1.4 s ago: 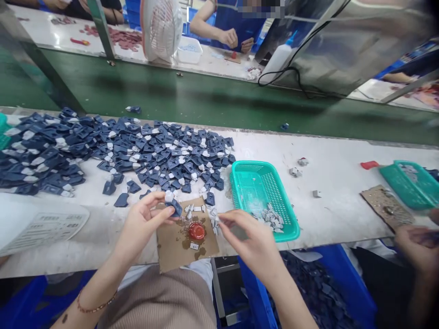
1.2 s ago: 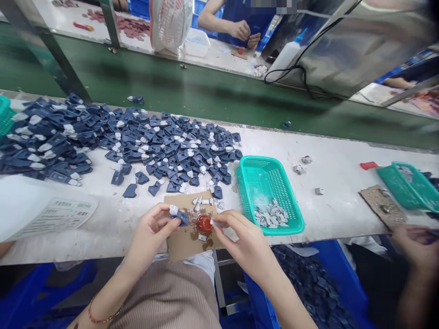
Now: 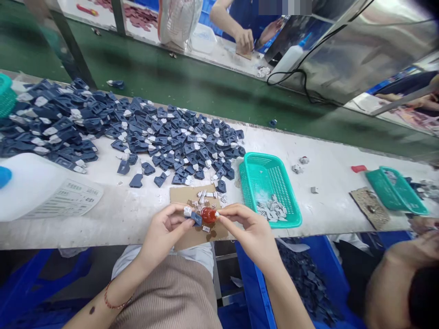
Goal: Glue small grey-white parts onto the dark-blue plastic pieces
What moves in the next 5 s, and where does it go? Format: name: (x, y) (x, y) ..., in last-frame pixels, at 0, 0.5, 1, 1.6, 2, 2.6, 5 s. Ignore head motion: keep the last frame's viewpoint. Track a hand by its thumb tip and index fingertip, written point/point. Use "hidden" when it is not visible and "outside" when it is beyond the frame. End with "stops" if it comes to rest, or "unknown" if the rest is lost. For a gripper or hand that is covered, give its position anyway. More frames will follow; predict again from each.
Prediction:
dark-blue plastic piece with white tip: (193, 216) (204, 222) (202, 225) (208, 226) (212, 225) (219, 218) (168, 64)
dark-blue plastic piece with white tip: (273, 122) (273, 122) (273, 122) (273, 122) (273, 122) (273, 122) (228, 107)
small grey-white part: (217, 214) (213, 223) (210, 229) (216, 230) hidden hidden hidden
left hand: (196, 218)/(194, 212) (208, 226)/(206, 220) (207, 230)/(206, 227) (215, 234)/(211, 227) (220, 229)/(216, 220) (230, 222)/(226, 215) (225, 122)/(214, 120)
right hand: (218, 215)/(216, 215) (215, 225)/(213, 221) (212, 231)/(210, 229) (217, 219)/(209, 212) (220, 215)/(208, 209) (232, 210)/(220, 197) (260, 185)/(258, 189)

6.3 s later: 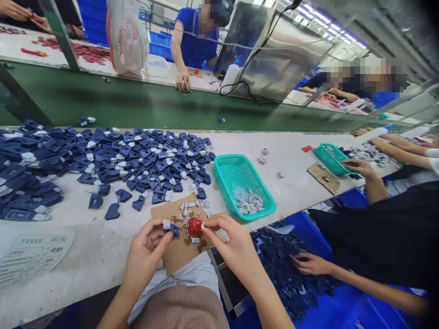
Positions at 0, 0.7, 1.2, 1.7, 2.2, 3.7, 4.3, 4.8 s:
dark-blue plastic piece with white tip: (171, 228) (174, 229) (176, 228) (190, 234) (191, 243) (152, 169) (138, 121) (112, 119)
dark-blue plastic piece with white tip: (221, 120) (221, 120) (221, 120) (221, 120) (221, 120) (221, 120) (221, 120) (158, 118)
small grey-white part: (203, 226) (196, 223) (202, 222) (197, 237) (199, 248) (166, 169) hidden hidden
left hand: (174, 230)/(171, 225) (173, 231)/(172, 226) (177, 230)/(173, 226) (192, 239)/(187, 234) (197, 250)/(191, 245) (178, 166)/(165, 155) (153, 115)/(148, 111) (168, 119)/(167, 116)
right hand: (205, 226)/(203, 229) (200, 220)/(198, 230) (203, 221)/(202, 223) (198, 239)/(198, 236) (200, 253)/(201, 248) (247, 192)/(240, 190) (243, 182)/(238, 184) (244, 184)/(239, 184)

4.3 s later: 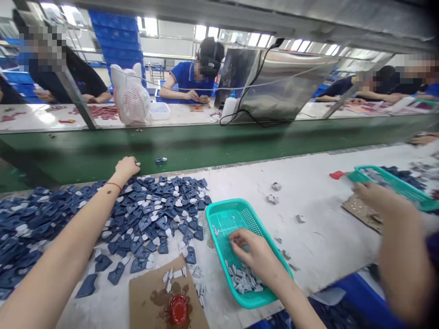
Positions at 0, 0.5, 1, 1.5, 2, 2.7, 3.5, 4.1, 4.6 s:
dark-blue plastic piece with white tip: (136, 164) (112, 166) (112, 166) (112, 166) (112, 166) (112, 166) (112, 166) hidden hidden
dark-blue plastic piece with white tip: (160, 161) (155, 160) (134, 207) (139, 313) (143, 314) (138, 318) outside outside outside
small grey-white part: hidden hidden (205, 277) (168, 310) (167, 314) (165, 318) outside outside outside
left hand: (144, 163)/(140, 159) (158, 164)/(157, 162) (141, 216)/(141, 204) (134, 323)/(139, 306) (136, 327)/(140, 311) outside/(128, 324) outside outside outside
right hand: (235, 241)/(230, 243) (238, 243)/(232, 242) (209, 280)/(206, 280) (173, 313)/(172, 326) (171, 314)/outside (167, 320)/(168, 324) outside outside outside

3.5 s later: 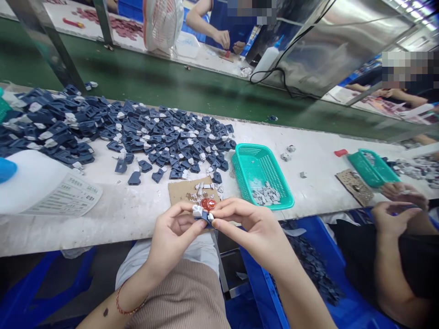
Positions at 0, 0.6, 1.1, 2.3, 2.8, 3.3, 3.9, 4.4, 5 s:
dark-blue plastic piece with white tip: (202, 214) (205, 220) (208, 217) (171, 102) (127, 92) stops
dark-blue plastic piece with white tip: (272, 118) (272, 118) (272, 118) (272, 118) (272, 118) (283, 85) (336, 38) (201, 171) (193, 207)
small grey-white part: (211, 217) (215, 225) (219, 219) hidden hidden hidden hidden hidden hidden
small grey-white part: hidden hidden hidden hidden (259, 180) (259, 180) (262, 179) (228, 197) (213, 201)
left hand: (210, 219)/(201, 214) (211, 224)/(204, 220) (215, 219)/(206, 217) (184, 99)/(182, 98) (221, 97)/(221, 93) (239, 115)/(238, 111) (254, 98)/(249, 97) (213, 169)/(205, 167) (195, 209)/(194, 204)
right hand: (212, 221)/(210, 219) (221, 207)/(201, 206) (220, 198)/(196, 201) (265, 177)/(254, 178) (263, 181)/(262, 184) (263, 181)/(259, 182) (266, 179)/(263, 182) (234, 197)/(230, 200) (215, 200)/(215, 210)

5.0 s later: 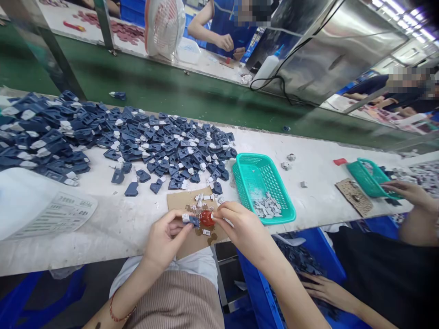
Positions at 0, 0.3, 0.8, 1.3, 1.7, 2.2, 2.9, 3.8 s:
dark-blue plastic piece with white tip: (191, 220) (192, 221) (193, 222) (195, 223) (196, 225) (190, 224) (187, 225) (207, 224)
small grey-white part: (213, 216) (213, 216) (211, 214) (212, 215) (217, 218) (201, 225) (194, 227) hidden
left hand: (194, 225)/(193, 219) (194, 225)/(195, 221) (192, 226)/(194, 220) (194, 227)/(194, 222) (196, 227)/(193, 222) (192, 228)/(187, 219) (190, 230)/(186, 221) (211, 227)/(208, 220)
right hand: (215, 216)/(215, 226) (214, 215)/(216, 228) (215, 215)/(216, 228) (217, 216)/(217, 226) (218, 217)/(216, 224) (202, 229)/(201, 226) (193, 231)/(191, 225) (221, 213)/(196, 201)

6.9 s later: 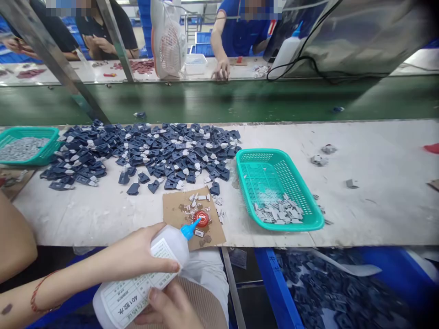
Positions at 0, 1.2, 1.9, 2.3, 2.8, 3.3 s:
dark-blue plastic piece with white tip: hidden hidden hidden hidden (164, 154) (160, 199)
white glue bottle with blue nozzle: (141, 279) hidden (38, 189) stops
right hand: (152, 288)/(144, 275) (261, 199)/(255, 199) (253, 193)/(249, 196) (256, 184)/(250, 187) (255, 187)/(251, 190) (252, 186)/(250, 188)

